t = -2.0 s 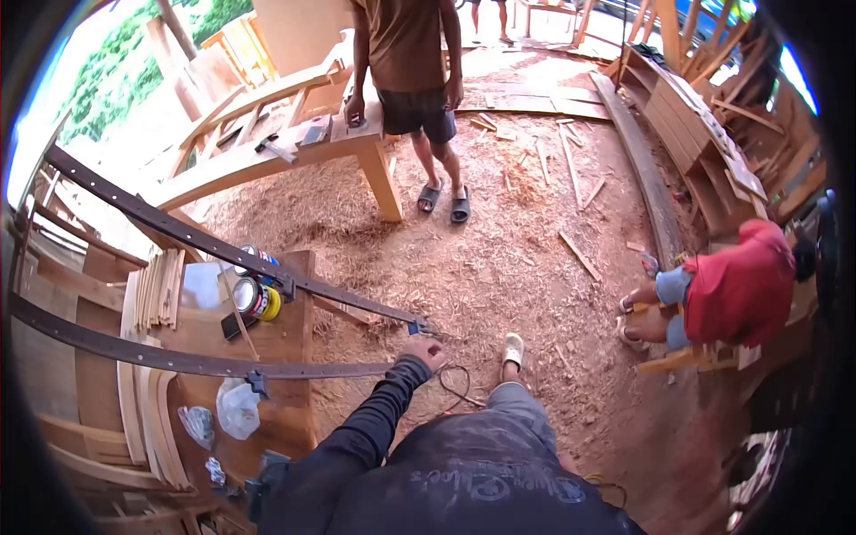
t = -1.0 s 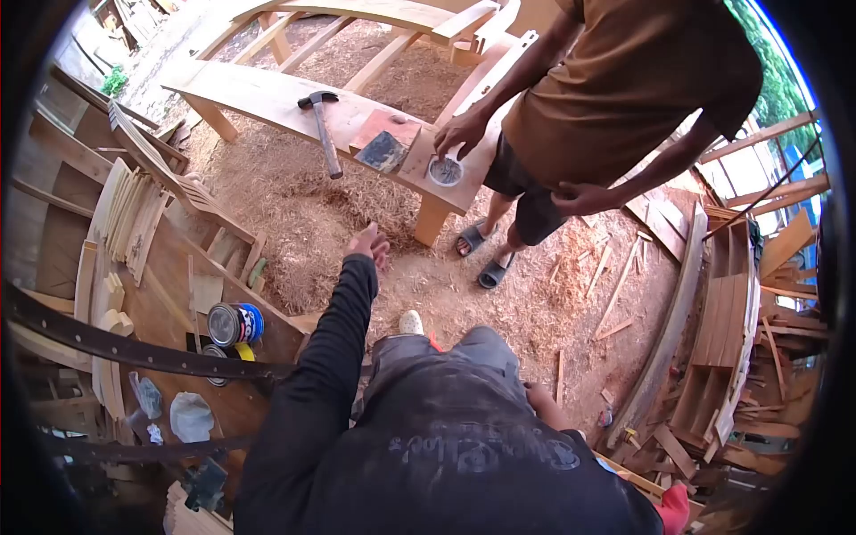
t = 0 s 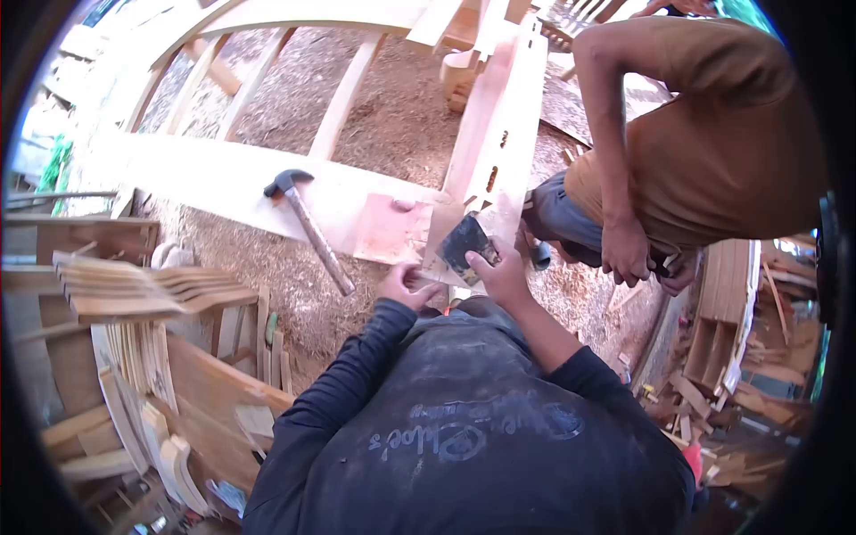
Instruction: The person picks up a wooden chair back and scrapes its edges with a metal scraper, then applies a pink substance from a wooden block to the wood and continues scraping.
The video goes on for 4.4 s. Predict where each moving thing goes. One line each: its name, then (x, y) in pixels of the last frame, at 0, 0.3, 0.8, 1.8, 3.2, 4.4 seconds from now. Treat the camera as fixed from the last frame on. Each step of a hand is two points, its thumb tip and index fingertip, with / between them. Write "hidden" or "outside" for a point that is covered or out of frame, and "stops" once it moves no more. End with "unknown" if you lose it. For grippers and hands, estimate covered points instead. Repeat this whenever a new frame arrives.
dark square metal scraper: (467, 247) (535, 263) (557, 255) hidden (658, 108) (669, 66)
slatted wooden chair back: hidden hidden hidden (618, 81) (507, 48) (652, 23)
left hand: (436, 288)/(413, 267) (421, 270)/(376, 218) (423, 267)/(384, 222) (554, 232)/(545, 226) (512, 54)/(504, 61) (670, 8)/(659, 4)
right hand: (471, 259)/(476, 246) (536, 270)/(542, 253) (557, 262)/(557, 236) (596, 324)/(592, 334) (659, 116)/(657, 118) (673, 68)/(665, 66)

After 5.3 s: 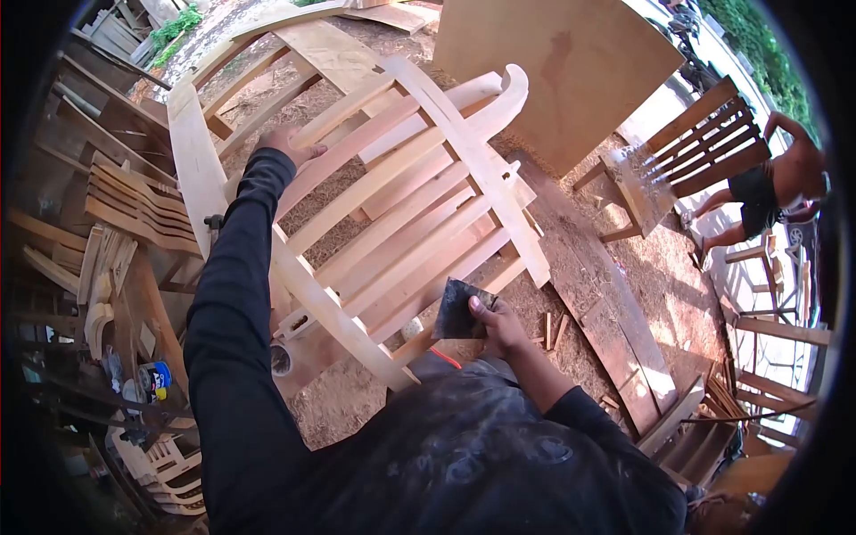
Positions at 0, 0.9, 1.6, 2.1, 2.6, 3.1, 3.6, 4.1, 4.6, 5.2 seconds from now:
dark square metal scraper: (463, 310) (468, 274) (398, 249) (318, 354) (291, 326) (341, 305) (282, 326) (277, 353) (224, 383) (241, 397)
square wooden block with pink putty: (242, 303) (242, 303) (242, 303) (241, 303) (225, 356) (313, 379) (279, 351) (219, 318) (216, 314) (235, 325)
slatted wooden chair back: (395, 221) (399, 200) (399, 191) stops
left hand: (324, 151)/(296, 129) (319, 132)/(297, 117) (260, 333)/(222, 341) (242, 341)/(220, 292) (211, 415)/(197, 341) (267, 428)/(268, 355) (208, 361)/(233, 332) (171, 349)/(186, 306) (163, 351)/(182, 295) (184, 358)/(207, 303)
right hand: (473, 299)/(457, 300) (471, 262)/(464, 271) (405, 250)/(394, 231) (318, 351)/(321, 339) (300, 323)/(292, 310) (363, 309)/(343, 315) (291, 343)/(289, 319) (291, 370)/(277, 350) (252, 396)/(210, 381) (264, 406)/(226, 393)

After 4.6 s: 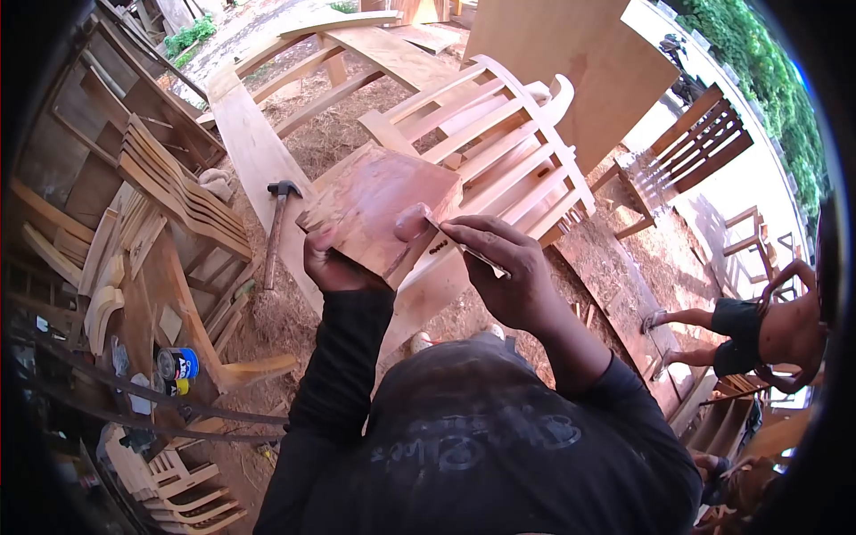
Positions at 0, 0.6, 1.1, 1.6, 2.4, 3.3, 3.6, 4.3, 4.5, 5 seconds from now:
dark square metal scraper: (455, 238) (455, 269) (467, 272) (516, 274) (566, 285) (615, 337) (599, 339) (575, 343) (569, 341) (541, 334)
square wooden block with pink putty: (380, 211) (388, 233) (408, 236) (455, 230) (498, 226) (508, 219) (493, 191) (488, 195) stops
left hand: (324, 230)/(350, 179) (341, 249)/(364, 203) (364, 242)/(393, 207) (420, 218)/(445, 204) (471, 211)/(494, 200) (478, 214)/(501, 203) (480, 189)/(485, 177) (477, 186)/(481, 179) (479, 188)/(478, 181) (484, 189)/(478, 179)
right hand: (477, 258)/(450, 227) (473, 283)/(447, 257) (484, 289)/(465, 260) (523, 306)/(517, 278) (569, 308)/(568, 286) (620, 339)/(622, 319) (604, 342)/(607, 321) (578, 342)/(580, 330) (573, 340)/(577, 328) (545, 330)/(543, 321)

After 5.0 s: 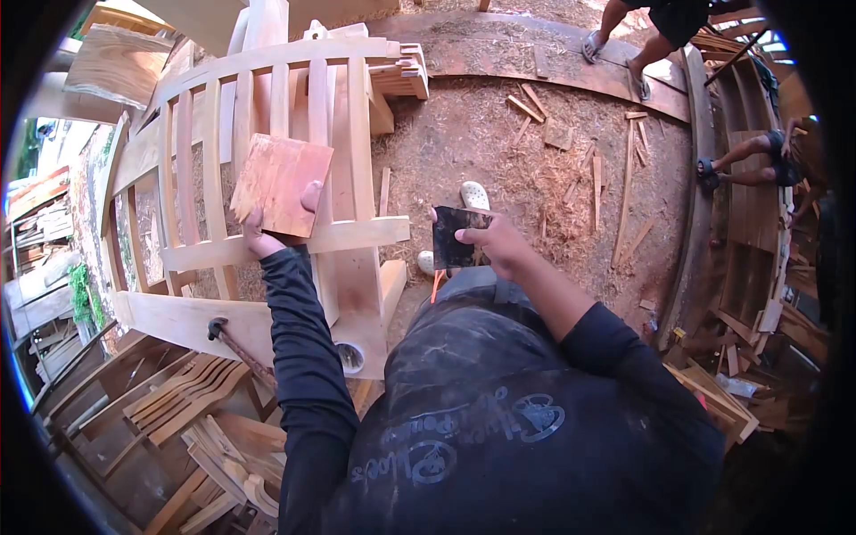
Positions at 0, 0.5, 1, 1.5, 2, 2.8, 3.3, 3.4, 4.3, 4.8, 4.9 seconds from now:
dark square metal scraper: (460, 237) (424, 249) (414, 254) (416, 250) (414, 246) (415, 230) (401, 234) (400, 236) (406, 238) (411, 248) (414, 237)
left hand: (255, 207)/(255, 190) (257, 206)/(262, 184) (260, 205)/(264, 183) (262, 203)/(265, 184) (265, 203)/(266, 184) (266, 203)/(267, 183) (270, 201)/(271, 181) stops
right hand: (458, 234)/(452, 218) (421, 247)/(416, 232) (409, 254)/(408, 237) (412, 248)/(415, 228) (408, 245)/(407, 230) (433, 243)/(414, 224) (415, 270)/(406, 229) (415, 276)/(407, 232) (429, 253)/(410, 228) (433, 261)/(413, 237) (432, 253)/(411, 229)

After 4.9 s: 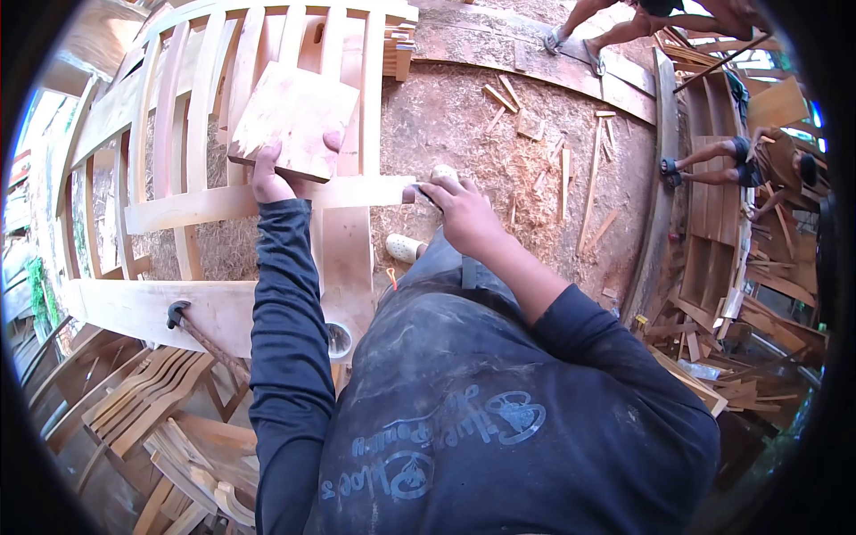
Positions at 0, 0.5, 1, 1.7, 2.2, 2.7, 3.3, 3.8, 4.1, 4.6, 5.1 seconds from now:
dark square metal scraper: (428, 195) (416, 202) (415, 219) (404, 177) (381, 143) (363, 171) (396, 166) (514, 106) (474, 46) (429, 34) (429, 22)
square wooden block with pink putty: (294, 120) (294, 120) (295, 120) (294, 122) (291, 124) (283, 118) (309, 107) (279, 87) (255, 100) (256, 115) (260, 106)
left hand: (273, 143)/(275, 125) (272, 143)/(270, 125) (274, 140)/(273, 122) (273, 143)/(271, 125) (259, 141)/(269, 123) (245, 132)/(253, 106) (274, 131)/(272, 109) (249, 92)/(261, 73) (221, 108)/(230, 102) (226, 118)/(217, 130) (233, 107)/(225, 120)
right hand: (447, 214)/(425, 187) (433, 220)/(417, 191) (428, 246)/(416, 208) (427, 194)/(397, 167) (404, 154)/(364, 134) (394, 182)/(356, 165) (423, 172)/(388, 158) (518, 113)/(503, 89) (481, 37)/(474, 41) (433, 24)/(431, 34) (429, 13)/(430, 22)

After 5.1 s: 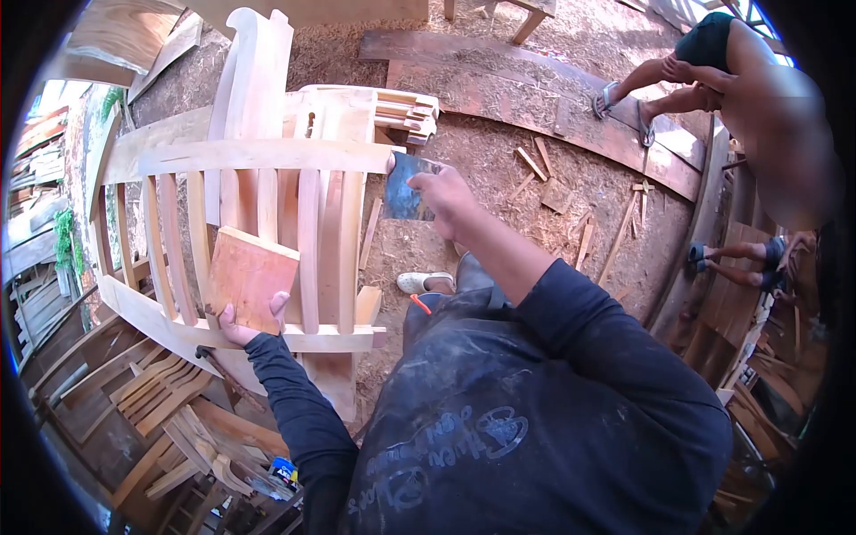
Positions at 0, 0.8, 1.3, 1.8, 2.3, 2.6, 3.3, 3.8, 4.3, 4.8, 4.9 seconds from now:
dark square metal scraper: (411, 187) (409, 167) (415, 158) (409, 144) (405, 161) (395, 169) (407, 162) (407, 157) (392, 171) (413, 174) (416, 186)
right hand: (409, 181)/(415, 180) (408, 159)/(409, 162) (419, 153)/(417, 146) (430, 165)/(411, 143) (411, 190)/(402, 164) (420, 191)/(406, 166) (414, 190)/(405, 167) (424, 179)/(408, 155) (415, 194)/(399, 172) (434, 193)/(417, 175) (438, 204)/(422, 187)

